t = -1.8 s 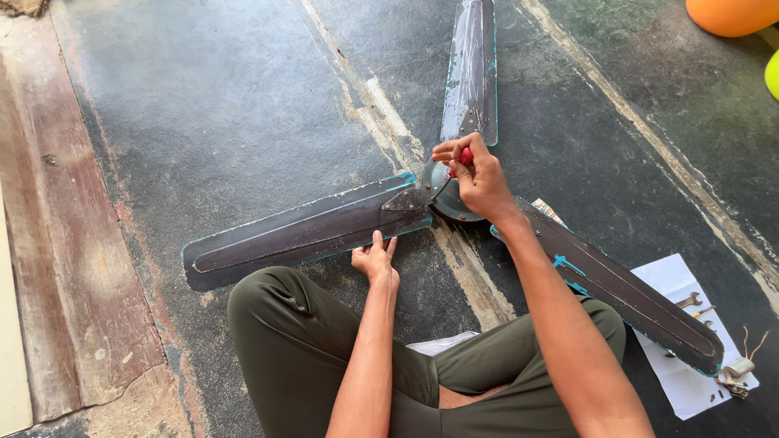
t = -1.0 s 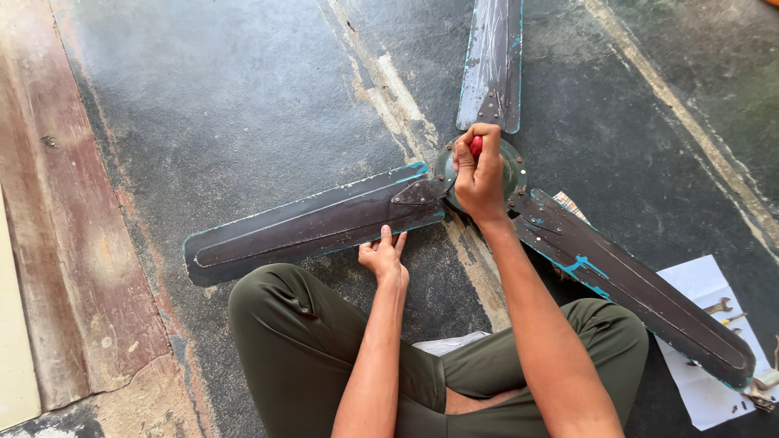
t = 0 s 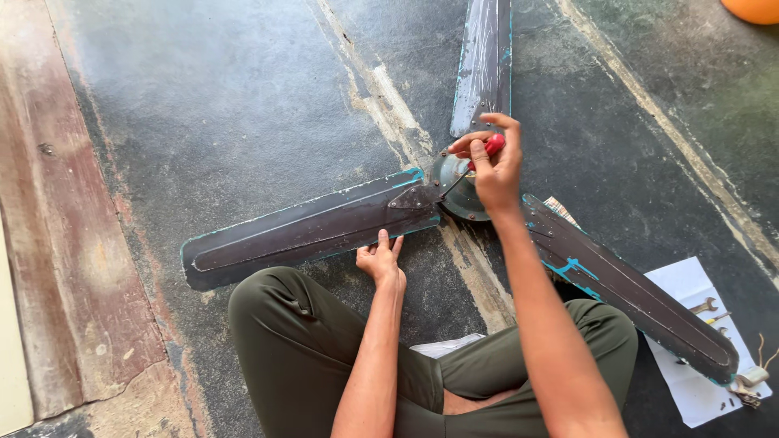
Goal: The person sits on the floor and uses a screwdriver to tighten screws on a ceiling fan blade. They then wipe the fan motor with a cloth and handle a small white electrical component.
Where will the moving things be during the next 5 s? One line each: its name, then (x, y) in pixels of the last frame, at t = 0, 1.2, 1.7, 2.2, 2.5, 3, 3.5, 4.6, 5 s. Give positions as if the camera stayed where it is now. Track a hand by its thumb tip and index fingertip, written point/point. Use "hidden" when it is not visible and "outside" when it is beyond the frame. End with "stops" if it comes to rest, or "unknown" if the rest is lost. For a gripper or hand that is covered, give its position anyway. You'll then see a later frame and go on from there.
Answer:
red-handled screwdriver: (470, 169) (469, 156) (465, 174) (508, 262) (477, 277) (439, 296) (442, 301) stops
plaid cloth: (559, 209) (559, 209) (559, 209) (559, 209) (559, 209) (559, 209) (559, 209) (559, 209) (525, 247)
left hand: (382, 231)/(380, 234) (381, 232)/(380, 233) (382, 232)/(379, 234) (378, 236)/(376, 244) (380, 246)/(381, 248) (415, 275)/(416, 275) (409, 282)/(413, 289) (388, 245)/(393, 248) (394, 251)/(397, 251)
right hand: (476, 138)/(483, 120) (464, 123)/(450, 134) (475, 118)/(460, 131) (544, 266)/(517, 260) (503, 290)/(492, 283) (464, 311)/(459, 300) (469, 314)/(466, 306) (558, 256)/(559, 250) (508, 254)/(522, 246)

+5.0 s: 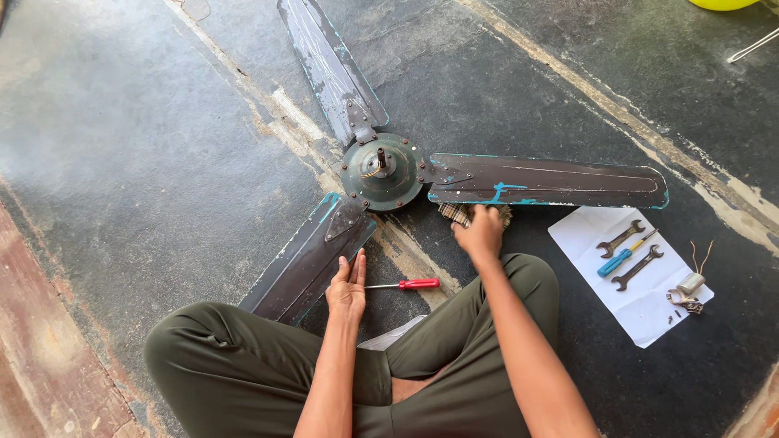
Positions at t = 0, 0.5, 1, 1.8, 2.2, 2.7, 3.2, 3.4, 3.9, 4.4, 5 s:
three-blade ceiling fan: (382, 172) (383, 175) (395, 178) (395, 178) (395, 178) (395, 178) (395, 178) (395, 178) (396, 174) (396, 168) (398, 165)
plaid cloth: (469, 215) (438, 224) (454, 229) (404, 274) (415, 295) (427, 330) (436, 295) (433, 279) (428, 238) (404, 194) (409, 186)
left hand: (342, 257)/(347, 257) (343, 258)/(347, 258) (345, 260)/(353, 256) (386, 258)/(386, 254) (406, 276)/(395, 265) (415, 296)/(402, 281) (407, 259)/(397, 254) (373, 195)/(367, 181) (389, 178)/(389, 173) stops
right hand: (458, 227)/(470, 215) (450, 237)/(454, 233) (477, 224)/(467, 215) (419, 269)/(424, 231) (412, 293)/(411, 281) (419, 320)/(427, 303) (438, 278)/(446, 271) (437, 272)/(447, 270) (439, 232)/(450, 207) (396, 178)/(402, 176) (400, 179)/(403, 173)

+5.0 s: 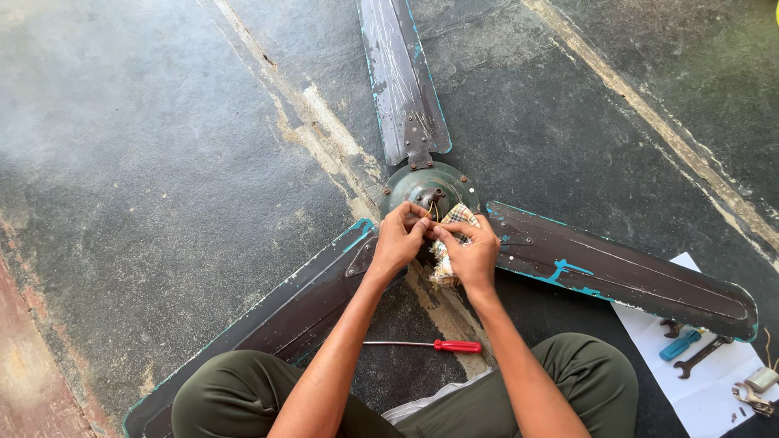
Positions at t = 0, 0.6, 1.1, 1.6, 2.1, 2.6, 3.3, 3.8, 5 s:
plaid cloth: (452, 243) (450, 241) (457, 237) (497, 221) (445, 205) (443, 210) (449, 217) (452, 220) (449, 181)
right hand: (438, 230)/(443, 222) (441, 221)/(443, 210) (445, 216)/(447, 215) (507, 206)/(517, 185) (446, 224)/(435, 211) (441, 228)/(426, 209) (452, 199)/(447, 181) (462, 197)/(449, 179) (476, 190)/(449, 191)

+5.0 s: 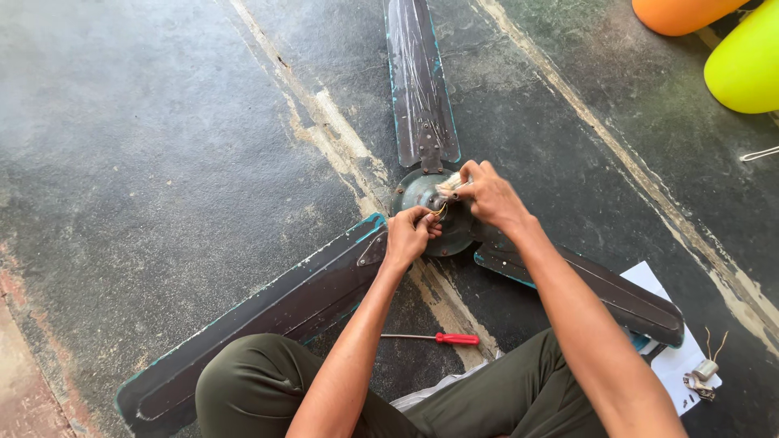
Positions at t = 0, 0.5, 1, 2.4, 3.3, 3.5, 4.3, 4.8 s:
plaid cloth: (452, 187) (461, 226) (456, 230) (451, 213) (453, 221) (457, 194) (446, 228) (453, 254)
left hand: (430, 213)/(438, 215) (428, 212)/(435, 215) (424, 213)/(435, 216) (397, 196)/(424, 213) (423, 216)/(430, 220) (424, 215)/(429, 217) (424, 216)/(427, 216) (420, 224)/(422, 220)
right hand: (475, 198)/(451, 196) (476, 233)/(457, 221) (468, 240)/(455, 226) (443, 231)/(434, 206) (463, 232)/(452, 217) (461, 214)/(457, 184) (451, 217)/(442, 201) (454, 276)/(443, 248)

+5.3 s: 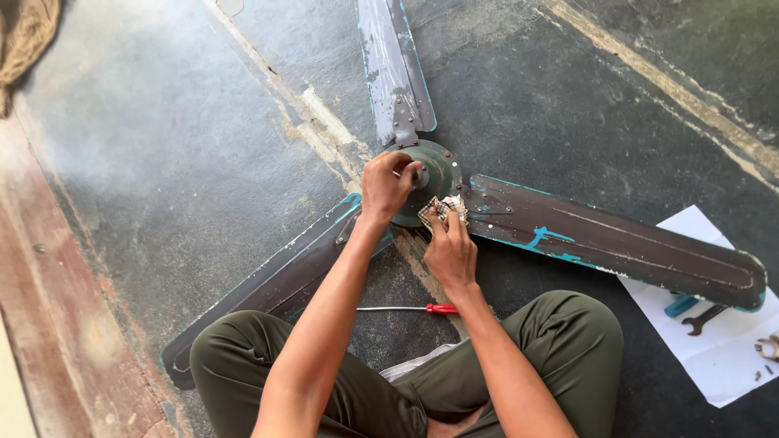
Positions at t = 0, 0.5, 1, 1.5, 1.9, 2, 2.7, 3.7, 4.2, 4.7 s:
three-blade ceiling fan: (417, 183) (416, 184) (412, 186) (401, 184) stops
plaid cloth: (443, 213) (442, 214) (438, 214) (420, 240) (416, 281) (422, 282) (594, 336) (641, 399) (646, 412) (646, 412)
small metal clamp with white connector: (768, 349) (768, 349) (768, 349) (768, 349) (768, 349) (768, 349) (768, 349) (733, 322) (732, 324) (679, 330)
left hand: (417, 164)/(410, 160) (408, 169)/(412, 161) (403, 170)/(414, 161) (403, 242)/(400, 215) (399, 268)/(396, 260) (397, 268)/(394, 261) (568, 332)/(566, 319) (625, 369)/(643, 375) (666, 360)/(664, 325) (675, 332)/(670, 316)
right hand: (436, 226)/(431, 212) (436, 228)/(431, 213) (433, 231)/(428, 215) (433, 257)/(421, 240) (432, 278)/(438, 268) (443, 272)/(446, 265) (626, 338)/(633, 333) (735, 337)/(748, 329) (720, 331)/(735, 320) (673, 350)/(681, 333)

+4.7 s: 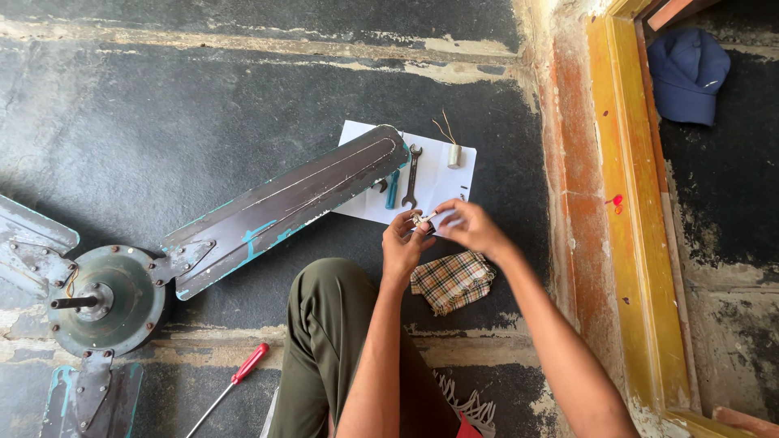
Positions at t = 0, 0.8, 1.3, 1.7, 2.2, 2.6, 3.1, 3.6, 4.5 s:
white cylindrical capacitor with wires: (454, 156) (454, 162) (304, 276) (185, 406) (130, 392) (108, 383) (130, 377) (130, 385) (142, 369)
small metal clamp with white connector: (421, 223) (402, 239) outside outside outside outside (53, 424) (42, 437) (68, 427)
left hand: (426, 223)/(420, 211) (401, 236)/(403, 220) (167, 406)/(170, 372) outside outside/(56, 431) (75, 401)/(82, 378) (87, 389)/(100, 374) (59, 396)/(90, 377) (79, 387)/(110, 363)
right hand: (442, 232)/(438, 215) (444, 174)/(451, 147) (317, 295)/(309, 250) (165, 401)/(152, 389) (117, 385)/(117, 392) (101, 376)/(101, 382) (122, 371)/(122, 376) (129, 376)/(122, 385) (140, 369)/(138, 372)

